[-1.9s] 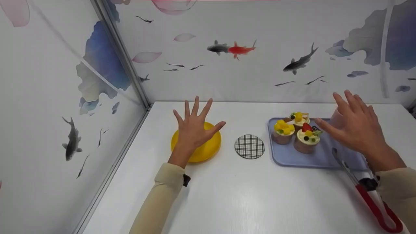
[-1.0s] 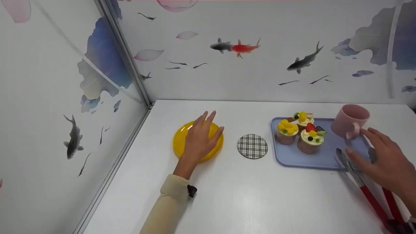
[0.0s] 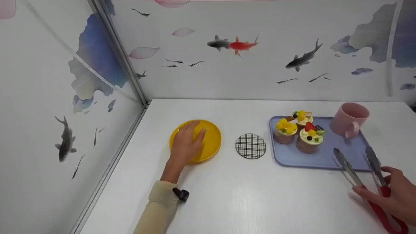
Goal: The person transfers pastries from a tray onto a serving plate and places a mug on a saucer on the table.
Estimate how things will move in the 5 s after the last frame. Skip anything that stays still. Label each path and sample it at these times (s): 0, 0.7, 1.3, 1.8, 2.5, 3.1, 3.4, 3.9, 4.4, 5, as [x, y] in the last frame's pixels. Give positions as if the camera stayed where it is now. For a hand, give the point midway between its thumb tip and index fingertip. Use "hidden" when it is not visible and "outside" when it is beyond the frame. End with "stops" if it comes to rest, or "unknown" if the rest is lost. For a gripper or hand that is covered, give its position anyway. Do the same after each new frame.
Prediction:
red-handled metal tongs: [373, 189] [374, 187] [372, 184] [368, 181] [362, 181] [353, 174] [349, 169] [340, 160] stops
left hand: [205, 127] [189, 132] [186, 132] [180, 134] stops
right hand: [372, 178] [375, 194] [373, 192] [370, 187] [362, 185] [353, 179] [347, 176] [340, 165] stops

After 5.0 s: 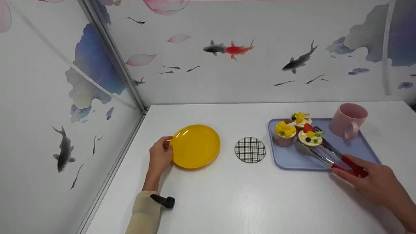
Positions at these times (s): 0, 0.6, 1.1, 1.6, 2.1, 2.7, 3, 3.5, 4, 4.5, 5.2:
red-handled metal tongs: [339, 162] [339, 160] [340, 159] [340, 155] [343, 153] [328, 148] [315, 147] [299, 147] [286, 150] [276, 151] [270, 150]
strawberry-topped cupcake: [309, 140] [310, 138] [311, 135] [311, 131] [315, 128] [298, 124] [285, 125] [271, 126] [258, 132] [248, 135] [242, 134]
right hand: [341, 167] [342, 165] [343, 162] [342, 159] [345, 158] [330, 151] [317, 151] [301, 151] [288, 153] [278, 154] [272, 152]

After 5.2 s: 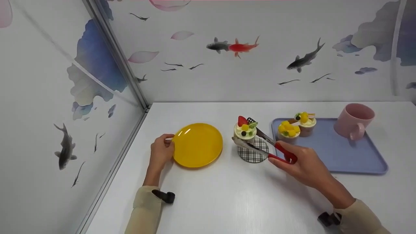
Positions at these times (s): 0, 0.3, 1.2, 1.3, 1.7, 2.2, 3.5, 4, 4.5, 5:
red-handled metal tongs: [273, 150] [267, 149] [257, 147] [256, 147] [250, 147] [243, 147] [229, 143] [223, 141] [221, 140] [220, 141]
strawberry-topped cupcake: [245, 133] [239, 133] [230, 132] [230, 132] [224, 132] [218, 133] [205, 130] [200, 129] [198, 128] [196, 130]
right hand: [275, 153] [269, 152] [259, 150] [258, 150] [252, 149] [246, 149] [231, 145] [226, 143] [223, 142] [221, 142]

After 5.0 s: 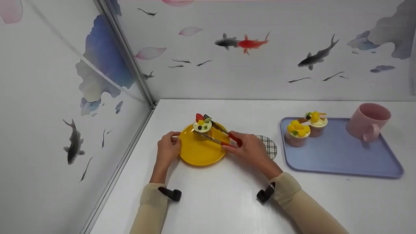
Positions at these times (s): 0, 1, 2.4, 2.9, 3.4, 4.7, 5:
red-handled metal tongs: [226, 139] [231, 141] [255, 153] [275, 156] [293, 160] [331, 149] [332, 149]
right hand: [228, 140] [234, 143] [258, 156] [278, 159] [295, 163] [333, 152] [336, 152]

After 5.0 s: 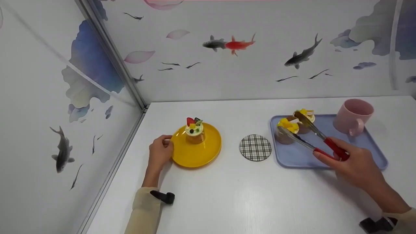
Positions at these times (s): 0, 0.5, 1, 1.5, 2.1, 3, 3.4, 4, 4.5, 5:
red-handled metal tongs: [320, 144] [318, 148] [316, 148] [315, 147] [315, 148] [316, 148] [316, 147] [316, 147] [314, 146] [309, 148]
right hand: [324, 148] [323, 152] [320, 153] [318, 153] [318, 153] [318, 153] [318, 152] [318, 151] [317, 151] [313, 152]

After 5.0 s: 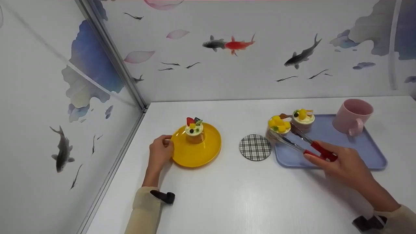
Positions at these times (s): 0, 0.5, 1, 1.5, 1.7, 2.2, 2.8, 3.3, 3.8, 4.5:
red-handled metal tongs: [309, 148] [300, 149] [293, 151] [286, 151] [283, 151] [281, 152] [280, 152] [273, 150] [264, 149] [252, 149]
mango-topped cupcake: [279, 128] [269, 131] [261, 134] [254, 135] [252, 136] [249, 139] [248, 138] [241, 138] [232, 136] [222, 138]
right hand: [312, 151] [303, 152] [295, 154] [289, 154] [286, 154] [285, 154] [283, 154] [276, 153] [266, 152] [254, 152]

